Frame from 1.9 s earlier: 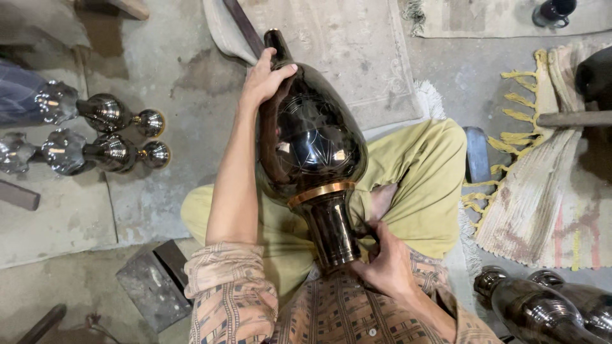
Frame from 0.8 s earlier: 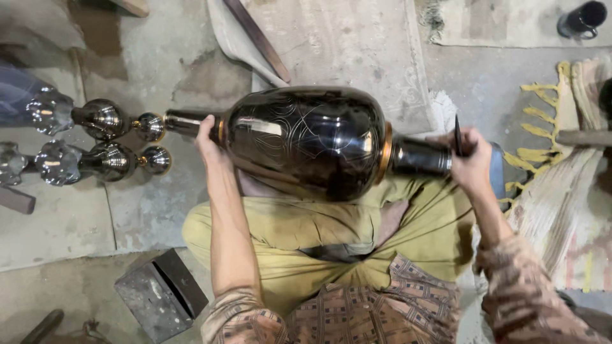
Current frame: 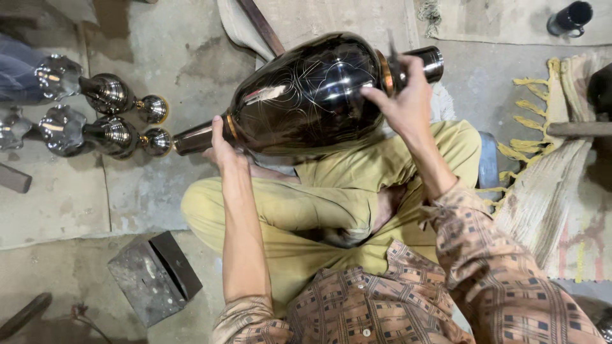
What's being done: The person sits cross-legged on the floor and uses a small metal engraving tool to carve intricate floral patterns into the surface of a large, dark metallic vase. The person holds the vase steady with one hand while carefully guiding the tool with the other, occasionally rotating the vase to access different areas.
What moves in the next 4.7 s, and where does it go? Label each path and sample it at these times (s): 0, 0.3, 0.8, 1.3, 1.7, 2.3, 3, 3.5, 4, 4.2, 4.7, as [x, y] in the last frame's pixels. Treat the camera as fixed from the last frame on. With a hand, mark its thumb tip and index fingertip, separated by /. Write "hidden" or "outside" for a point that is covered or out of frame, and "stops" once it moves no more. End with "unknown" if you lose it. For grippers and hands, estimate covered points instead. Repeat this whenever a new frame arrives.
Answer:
large dark engraved metal vase: [306, 97] [295, 83] [304, 75] [304, 87] [300, 85] [307, 106] [301, 144] [302, 163] [302, 161] [304, 157] [316, 154]
black two-pronged metal engraving tool: [396, 62] [364, 34] [363, 17] [371, 32] [373, 34] [375, 50] [367, 99] [377, 136] [383, 143] [384, 147] [382, 152]
left hand: [217, 118]/[209, 135] [212, 103]/[198, 130] [209, 92]/[189, 115] [207, 115]/[182, 133] [206, 122]/[181, 139] [208, 146]/[177, 159] [153, 178]/[151, 189] [166, 194]/[164, 204] [166, 202]/[160, 194] [210, 165]/[193, 162] [263, 140]/[245, 138]
right hand: [364, 89]/[395, 66] [341, 68]/[367, 39] [338, 50]/[369, 16] [346, 65]/[371, 38] [357, 48]/[376, 38] [371, 53]/[374, 62] [364, 99]/[370, 97] [369, 137]/[377, 131] [374, 145]/[380, 139] [376, 150]/[381, 144] [377, 156]/[382, 149]

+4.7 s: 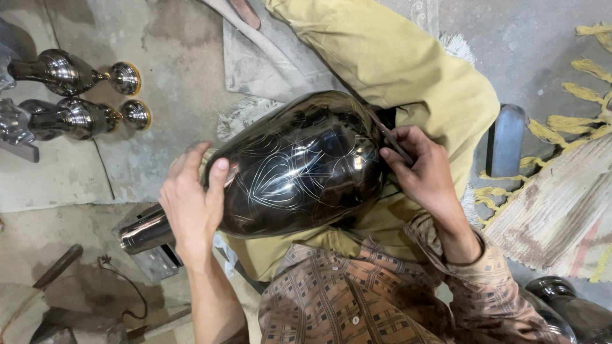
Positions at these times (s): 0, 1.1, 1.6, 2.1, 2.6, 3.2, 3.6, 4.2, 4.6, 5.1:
large dark engraved metal vase: [296, 167] [271, 167] [271, 167] [273, 166] [276, 161] stops
black two-pronged metal engraving tool: [394, 144] [357, 225] [379, 215] [390, 184] [381, 179] [377, 178] [376, 178] [374, 179] [372, 179] [369, 179]
left hand: [225, 157]/[208, 144] [303, 194]/[362, 183] [310, 163]/[347, 198] [345, 203]/[343, 187] [350, 201]/[350, 176] [347, 200]/[348, 173] stops
right hand: [386, 149]/[395, 139] [375, 206]/[369, 215] [374, 220]/[377, 217] [388, 198]/[393, 170] [386, 195]/[383, 170] [385, 195]/[376, 170] stops

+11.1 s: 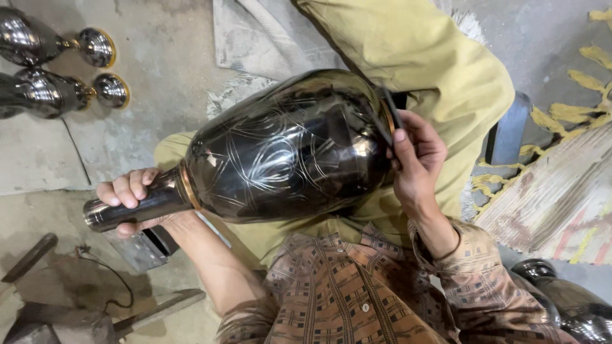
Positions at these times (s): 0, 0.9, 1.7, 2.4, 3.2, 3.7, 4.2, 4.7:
large dark engraved metal vase: [285, 150] [276, 139] stops
black two-pronged metal engraving tool: [390, 113] [412, 160] [400, 154] [394, 153] stops
left hand: [120, 231]/[109, 202] [368, 191]/[353, 169] [368, 185]/[361, 155] [367, 182]/[361, 148] [367, 180]/[361, 149] stops
right hand: [396, 130]/[397, 112] [409, 172]/[417, 138] [406, 173]/[407, 140] [404, 171]/[401, 139] stops

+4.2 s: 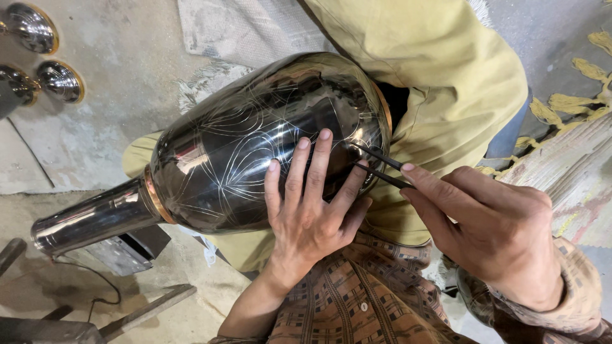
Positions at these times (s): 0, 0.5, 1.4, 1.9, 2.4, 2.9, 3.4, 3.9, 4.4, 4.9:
large dark engraved metal vase: [264, 146] [264, 146] [264, 146] [266, 148] [266, 151] [266, 151] [268, 155] stops
black two-pronged metal engraving tool: [400, 176] [399, 175] [398, 170] [393, 172] [396, 183] [385, 186] [385, 184] [381, 186] [406, 186] [397, 172]
left hand: [367, 194]/[362, 161] [367, 193]/[361, 161] [367, 191]/[360, 164] [355, 183]/[327, 139] [366, 163]/[355, 145] [373, 165]/[360, 162] [360, 201]/[323, 134] [384, 202]/[370, 141] [413, 164]/[406, 147] [368, 180]/[303, 123]
right hand: [413, 194]/[411, 165] [415, 195]/[412, 164] [408, 195]/[408, 164] [409, 196]/[407, 170] [426, 203]/[390, 180] [424, 212]/[403, 187] [442, 195]/[428, 187] [417, 204]/[417, 193] [428, 204]/[424, 198] [420, 186]/[419, 182]

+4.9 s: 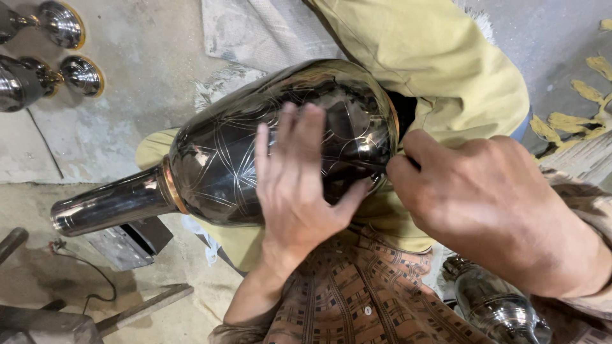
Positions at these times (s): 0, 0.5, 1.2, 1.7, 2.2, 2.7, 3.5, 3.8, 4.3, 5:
black two-pronged metal engraving tool: [400, 162] [395, 159] [388, 154] [403, 159] [416, 159] [411, 166] [398, 176] [391, 174] [389, 167] [377, 159]
left hand: [371, 171]/[315, 109] [367, 167]/[330, 114] [367, 163]/[334, 113] [373, 176]/[367, 167] [370, 169]/[367, 152] [369, 169]/[367, 154] [370, 172]/[369, 150] [334, 178]/[290, 111] [326, 180]/[282, 115] [326, 177]/[280, 114]
right hand: [420, 176]/[420, 172] [405, 158]/[422, 168] [405, 148]/[454, 172] [416, 153]/[447, 170] [424, 174]/[400, 144] [405, 192]/[410, 155] [397, 204]/[406, 165] [409, 187]/[381, 158] [387, 178]/[379, 152] [387, 171]/[381, 151]

